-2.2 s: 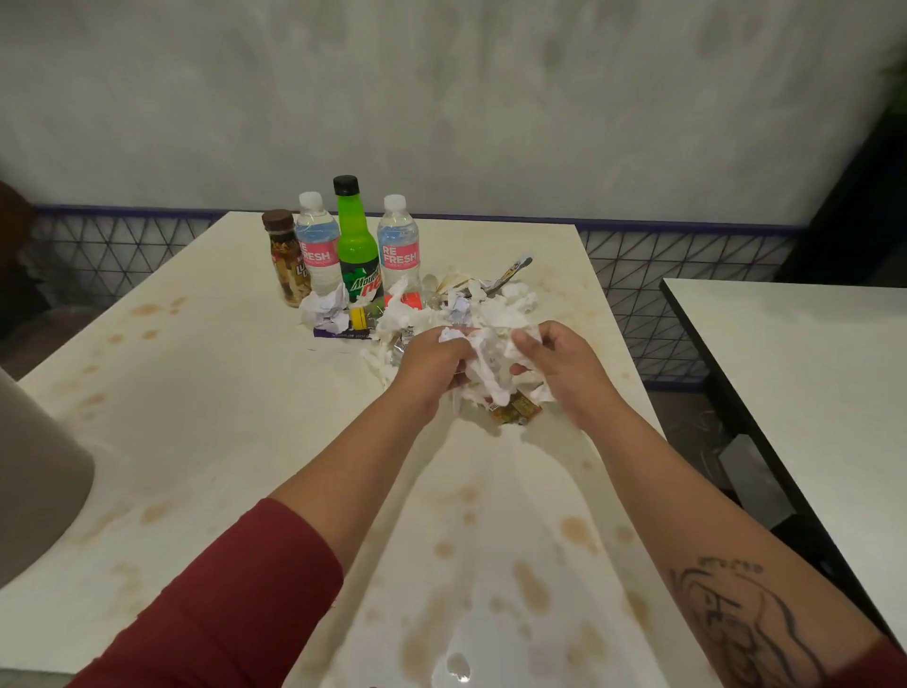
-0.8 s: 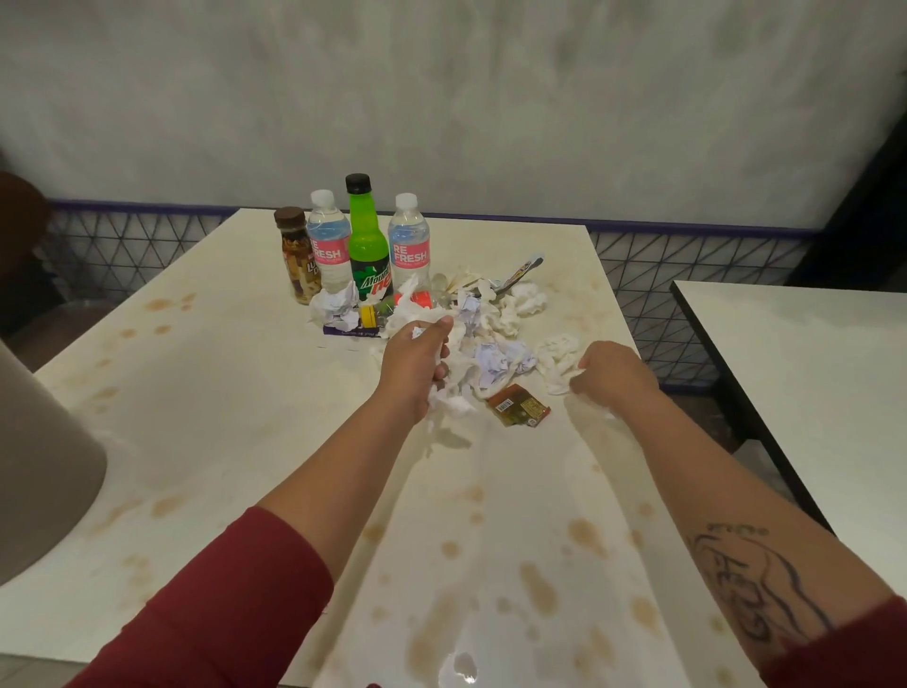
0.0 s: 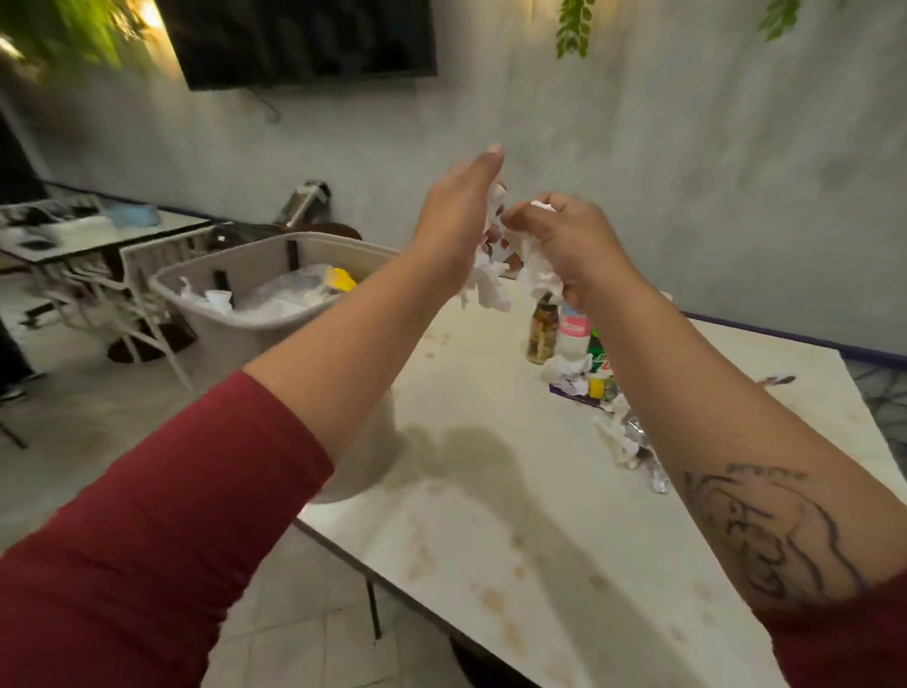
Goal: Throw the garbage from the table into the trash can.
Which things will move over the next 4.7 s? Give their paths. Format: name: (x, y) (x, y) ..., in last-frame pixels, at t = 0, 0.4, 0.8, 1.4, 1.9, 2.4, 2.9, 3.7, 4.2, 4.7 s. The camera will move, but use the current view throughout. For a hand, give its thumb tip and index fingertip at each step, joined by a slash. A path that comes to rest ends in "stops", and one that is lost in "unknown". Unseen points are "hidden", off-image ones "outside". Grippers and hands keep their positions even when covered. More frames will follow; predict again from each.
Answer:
crumpled white tissue: (488, 262) (267, 228) (268, 286) hidden hidden hidden hidden hidden hidden hidden
crumpled white napkin: (536, 262) (321, 242) (315, 291) hidden hidden hidden hidden hidden hidden hidden
brown and gold sachet: (760, 524) (760, 524) (760, 524) (760, 524) (760, 524) (760, 524) (760, 524) (739, 510) (758, 537) (762, 540)
twisted white tissue strip: hidden hidden hidden hidden hidden hidden hidden hidden (645, 431) (617, 421)
left hand: (495, 147)/(507, 187) (255, 167)/(262, 186) (279, 244)/(283, 229) (269, 314)/(272, 317) (278, 308)/(270, 295) (487, 216)/(490, 222) (656, 342)/(653, 349) (643, 459)/(647, 435) (642, 434)/(631, 435) (600, 425)/(605, 431)
right hand: (504, 227)/(510, 227) (285, 203)/(313, 208) (283, 249)/(305, 239) (306, 311)/(308, 308) (301, 285)/(322, 288) (505, 235)/(511, 247) (697, 361)/(691, 361) (727, 527)/(762, 512) (747, 514)/(760, 514) (734, 528)/(761, 516)

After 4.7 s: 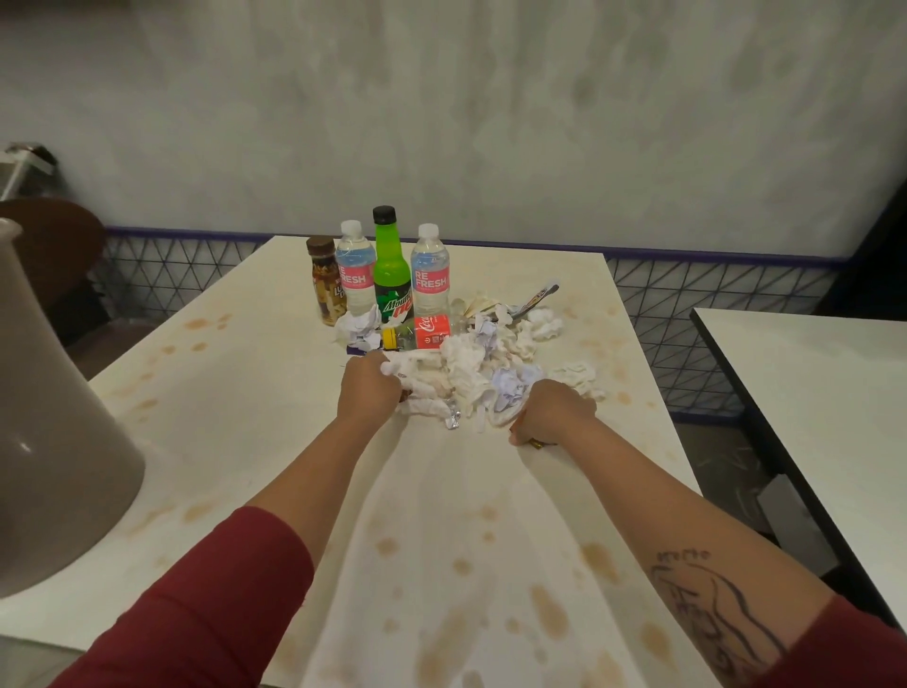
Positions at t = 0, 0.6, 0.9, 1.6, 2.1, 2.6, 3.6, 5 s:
brown and gold sachet: (536, 443) (545, 439) (549, 438) (583, 448) (588, 447) (497, 366) hidden outside
brown and silver foil wrapper: (414, 384) (398, 402) (395, 416) (435, 399) (421, 423) (413, 444) (395, 422) hidden
twisted white tissue strip: (400, 369) (375, 368) (390, 404) (377, 372) (394, 394) (377, 410) (301, 369) outside
left hand: (383, 379)/(390, 382) (384, 355)/(379, 373) (400, 421)/(382, 414) (385, 371)/(378, 389) (406, 384)/(386, 407) (363, 374)/(363, 373) (293, 316)/(303, 332) outside
right hand: (518, 438)/(534, 421) (527, 371)/(528, 370) (525, 377)/(522, 373) (531, 445)/(540, 396) (568, 462)/(585, 427) (502, 377)/(498, 374) (384, 395)/(382, 389) outside

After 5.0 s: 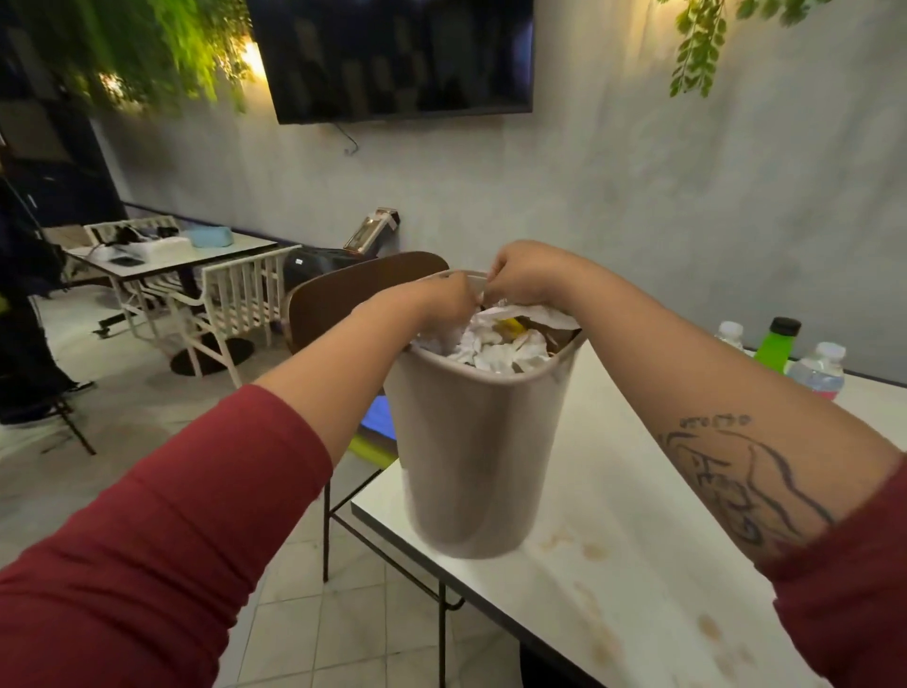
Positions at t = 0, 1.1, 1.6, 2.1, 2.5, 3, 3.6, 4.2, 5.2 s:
white and lilac paper wad: hidden hidden hidden hidden (896, 556) outside outside (865, 522) outside
left hand: (457, 323)/(458, 314) (451, 365)/(446, 377) (469, 269)/(470, 281) (751, 274)/(755, 274) (887, 437)/(878, 424) (899, 586)/(859, 526) (864, 569)/(857, 540) (842, 517)/(858, 503) outside/(891, 562)
right hand: (478, 302)/(494, 296) (495, 360)/(506, 368) (527, 328)/(510, 312) (790, 311)/(767, 309) outside outside outside/(896, 537) outside outside

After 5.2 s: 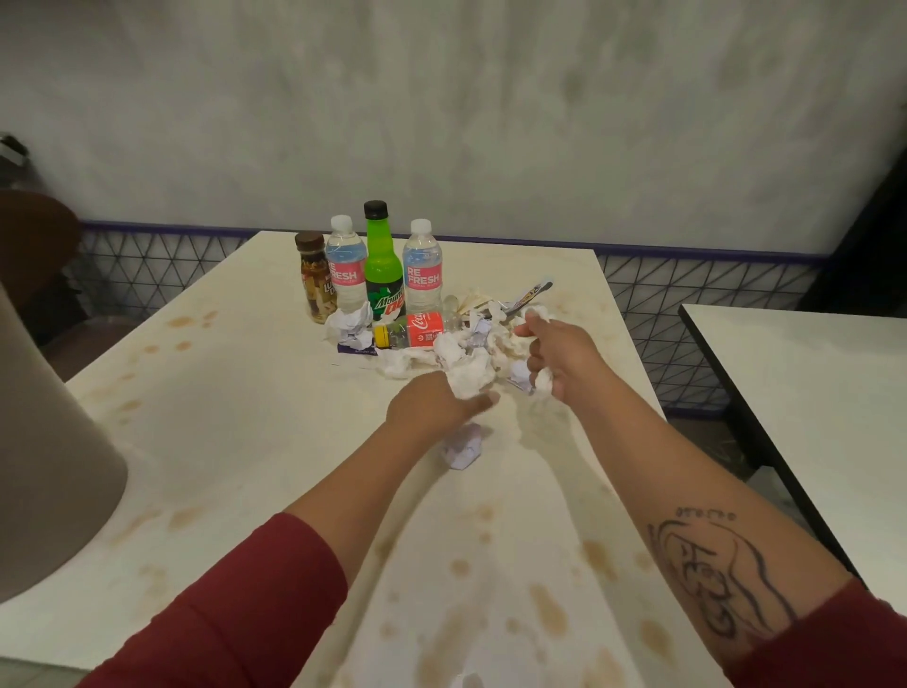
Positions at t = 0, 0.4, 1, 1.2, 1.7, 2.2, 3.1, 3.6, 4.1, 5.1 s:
white and lilac paper wad: (462, 445) (471, 418) (454, 398) (448, 397) (412, 374) (192, 235) outside hidden hidden hidden
long white tissue wad: (539, 355) (556, 446) (583, 368) (555, 390) (540, 333) (361, 232) outside hidden hidden hidden
left hand: (495, 391)/(452, 408) (472, 435)/(459, 425) (461, 405)/(459, 409) (462, 403)/(457, 410) (436, 378)/(425, 385) (283, 194)/(268, 243) outside outside outside (325, 261)/(334, 263)
right hand: (522, 317)/(516, 335) (511, 455)/(520, 396) (600, 327)/(590, 324) (550, 379)/(544, 356) (563, 342)/(553, 350) (368, 223)/(344, 196) outside outside outside (376, 266)/(358, 256)

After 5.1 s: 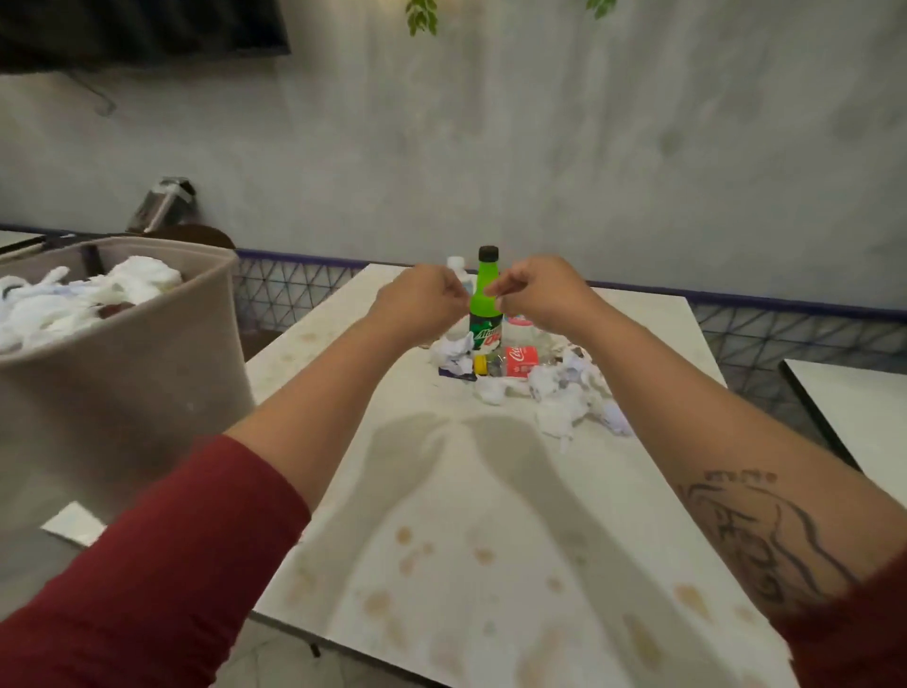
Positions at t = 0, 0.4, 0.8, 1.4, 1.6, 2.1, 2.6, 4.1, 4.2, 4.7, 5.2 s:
crumpled white paper: (452, 353) (452, 353) (452, 353) (452, 353) (452, 353) (452, 353) (459, 351) (160, 131) (103, 150) (78, 309) (86, 346)
white tissue clump: (560, 410) (560, 410) (547, 413) (563, 402) (578, 393) (537, 385) (530, 384) (202, 183) (151, 198) (137, 292) hidden
left hand: (460, 297)/(464, 299) (502, 383)/(502, 370) (502, 396)/(512, 367) (508, 406)/(505, 398) (505, 415)/(499, 408) (487, 390)/(487, 386) (462, 359)/(448, 343) (176, 141)/(157, 124) (123, 163)/(99, 145) (70, 262)/(104, 252) (93, 327)/(124, 326)
right hand: (500, 303)/(485, 294) (574, 401)/(564, 380) (542, 428)/(552, 394) (561, 411)/(573, 396) (574, 398)/(574, 397) (553, 404)/(534, 384) (503, 408)/(514, 402) (197, 122)/(205, 154) (138, 136)/(144, 157) (80, 272)/(79, 225) (114, 325)/(125, 328)

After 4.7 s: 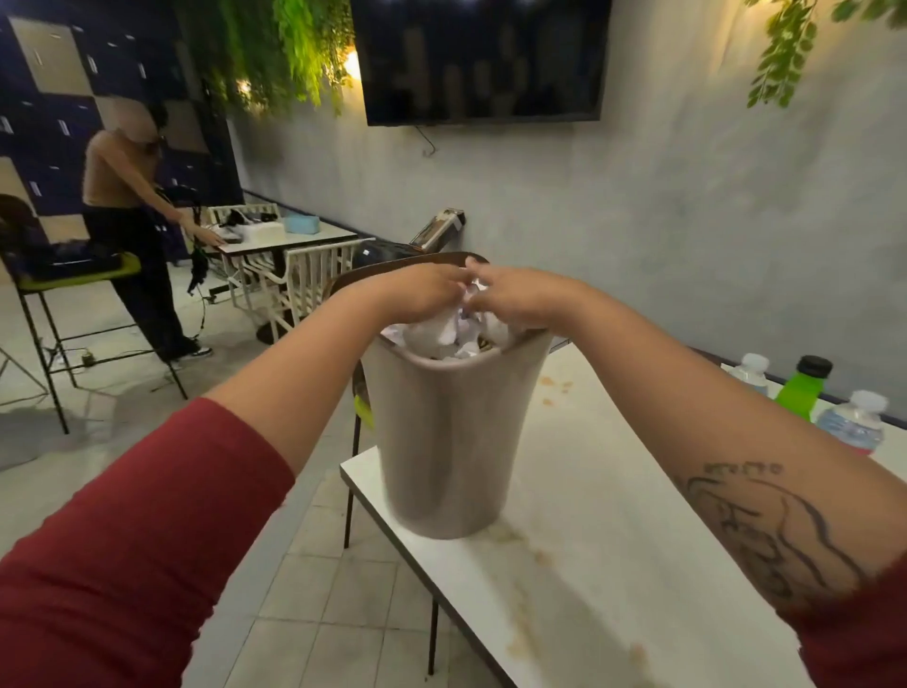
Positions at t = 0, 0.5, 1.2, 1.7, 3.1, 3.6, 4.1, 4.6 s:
crumpled white paper: (442, 323) (430, 350) hidden hidden hidden hidden hidden hidden
small Coca-Cola bottle with yellow cap: hidden hidden hidden hidden (807, 507) (805, 510) (828, 515) (810, 420)
white plastic spoon: hidden hidden hidden hidden (897, 619) (890, 600) outside (869, 402)
left hand: (462, 291)/(475, 285) (448, 341)/(459, 343) (463, 350)/(462, 333) (622, 290)/(618, 285) (756, 511)/(765, 485) (750, 512)/(749, 483) (790, 480)/(778, 464) (795, 357)/(786, 348)
right hand: (464, 300)/(466, 260) (467, 346)/(463, 346) (476, 341)/(477, 331) (634, 288)/(617, 284) (904, 633)/(904, 607) outside outside (888, 407)/(876, 421)

